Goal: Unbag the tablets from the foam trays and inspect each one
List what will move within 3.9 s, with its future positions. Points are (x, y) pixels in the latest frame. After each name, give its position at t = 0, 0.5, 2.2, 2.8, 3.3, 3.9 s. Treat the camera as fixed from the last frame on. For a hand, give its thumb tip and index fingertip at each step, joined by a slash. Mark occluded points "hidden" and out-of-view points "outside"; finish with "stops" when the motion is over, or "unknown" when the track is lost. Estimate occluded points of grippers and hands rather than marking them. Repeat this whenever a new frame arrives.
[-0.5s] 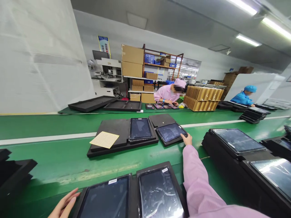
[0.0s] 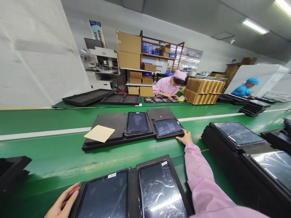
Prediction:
grey-backed tablet: (168, 127) (167, 127) (159, 126) (158, 125) stops
small black foam tray: (164, 117) (163, 118) (156, 118) (156, 117) stops
right hand: (178, 132)/(181, 129) (173, 137)/(182, 126) (172, 127)/(174, 124) (164, 133)/(168, 125) (165, 128)/(171, 121) (166, 143)/(164, 139)

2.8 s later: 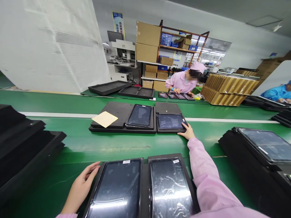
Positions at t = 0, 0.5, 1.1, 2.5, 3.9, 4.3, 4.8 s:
clear plastic film with label: (116, 189) (116, 189) (116, 189) (116, 189) hidden outside outside
left hand: (99, 168)/(100, 165) (98, 168)/(99, 165) (98, 182)/(101, 174) outside outside outside outside
right hand: (176, 131)/(181, 123) (178, 126)/(184, 120) (179, 141)/(177, 137) (151, 192)/(148, 171) unknown

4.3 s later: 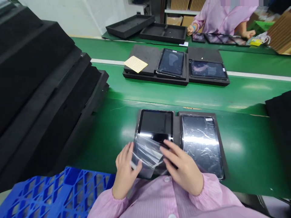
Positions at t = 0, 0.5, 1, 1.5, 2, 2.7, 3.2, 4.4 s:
black-screen tablet: (155, 138) (155, 138) (155, 138) (155, 138) (155, 138) (155, 138) (155, 138) (152, 146)
black-screen tablet: (201, 145) (201, 145) (201, 145) (201, 145) (201, 145) (201, 145) (201, 145) (153, 141)
clear plastic film with label: (148, 154) (154, 136) (152, 137) (152, 137) (152, 137) (152, 137) (152, 137) hidden
clear plastic film with label: (201, 145) (201, 145) (201, 145) (201, 145) (196, 137) (158, 153) (200, 144) (153, 140)
left hand: (137, 158)/(134, 142) (163, 151)/(171, 141) (189, 170)/(189, 169) (194, 173)/(190, 173) (183, 164)/(180, 170) (184, 158)/(182, 137) (183, 157)/(180, 137) (140, 142)/(137, 131)
right hand: (168, 158)/(159, 149) (187, 168)/(178, 174) (230, 159)/(223, 150) (231, 159)/(224, 154) (234, 154)/(222, 148) (206, 194)/(201, 208) (226, 165)/(220, 157) (169, 147)/(172, 141)

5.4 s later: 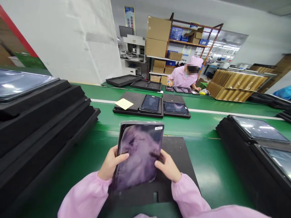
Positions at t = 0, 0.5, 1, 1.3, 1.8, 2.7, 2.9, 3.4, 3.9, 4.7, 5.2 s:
black-screen tablet: (139, 159) (148, 141) (157, 137) (160, 138) (161, 138) (164, 136) (164, 135) (164, 135) (164, 135) (163, 136) (165, 140)
black-screen tablet: (138, 155) (147, 147) (152, 139) (156, 138) (157, 137) (160, 135) (160, 134) (160, 134) (160, 135) (159, 135) (161, 139)
clear plastic film with label: (138, 154) (148, 151) hidden hidden hidden hidden hidden hidden hidden hidden hidden
left hand: (130, 153)/(127, 151) (134, 146)/(133, 149) (137, 109)/(145, 119) (149, 111)/(154, 120) (152, 109)/(160, 118) (155, 109)/(161, 118) (155, 109)/(160, 117) (155, 109)/(161, 117) (155, 109)/(161, 119) stops
right hand: (151, 162)/(150, 151) (153, 154)/(154, 151) (147, 157)/(152, 131) (155, 160)/(158, 129) (163, 145)/(159, 128) (167, 142)/(162, 127) (165, 148)/(162, 126) (159, 156)/(159, 125) (161, 151)/(161, 128) (165, 141)/(162, 127) (164, 149)/(161, 131)

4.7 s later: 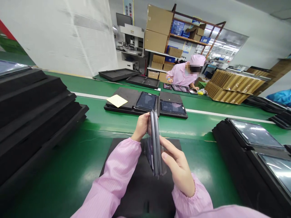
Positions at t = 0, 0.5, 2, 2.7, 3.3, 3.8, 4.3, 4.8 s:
black-screen tablet: (158, 143) (159, 147) (151, 128) (161, 158) (164, 164) (166, 165) (165, 166) (160, 165)
black-screen tablet: (153, 144) (154, 148) (147, 130) (155, 159) (157, 164) (160, 165) (158, 166) (154, 166)
left hand: (149, 112)/(156, 121) (150, 114)/(156, 123) (139, 106)/(149, 114) (150, 120)/(154, 130) (156, 125)/(157, 134) (157, 125)/(158, 134) (157, 125)/(159, 134) (144, 120)/(151, 132)
right hand: (160, 151)/(157, 134) (158, 160)/(155, 138) (154, 154)/(153, 136) (161, 162)/(158, 143) (161, 165)/(162, 141) (166, 153)/(163, 139) (167, 159)/(163, 140) (149, 189)/(150, 150)

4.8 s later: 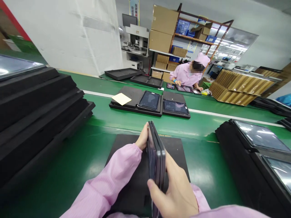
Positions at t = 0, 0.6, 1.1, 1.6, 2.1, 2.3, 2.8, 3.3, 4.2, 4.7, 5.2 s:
black-screen tablet: (161, 160) (147, 143) (148, 140) (151, 140) (152, 141) (152, 141) (152, 143) (157, 143) (158, 145) (157, 150) (161, 153)
black-screen tablet: (155, 161) (143, 144) (145, 141) (146, 141) (147, 143) (147, 142) (147, 144) (151, 145) (151, 147) (151, 151) (154, 153)
left hand: (147, 117)/(153, 130) (139, 100)/(144, 114) (140, 102)/(144, 114) (141, 102)/(145, 113) (143, 101)/(148, 113) (145, 100)/(149, 114) (144, 99)/(148, 113) (146, 101)/(150, 114) (147, 101)/(151, 114) (150, 102)/(153, 117) (153, 107)/(160, 118)
right hand: (150, 181)/(152, 145) (148, 184)/(141, 152) (153, 167)/(143, 155) (158, 166)/(145, 157) (152, 179)/(150, 159) (153, 178)/(151, 161) (157, 174)/(152, 162) (161, 171)/(159, 164) (160, 157)/(168, 167) (157, 158)/(165, 163) (162, 143)/(166, 149)

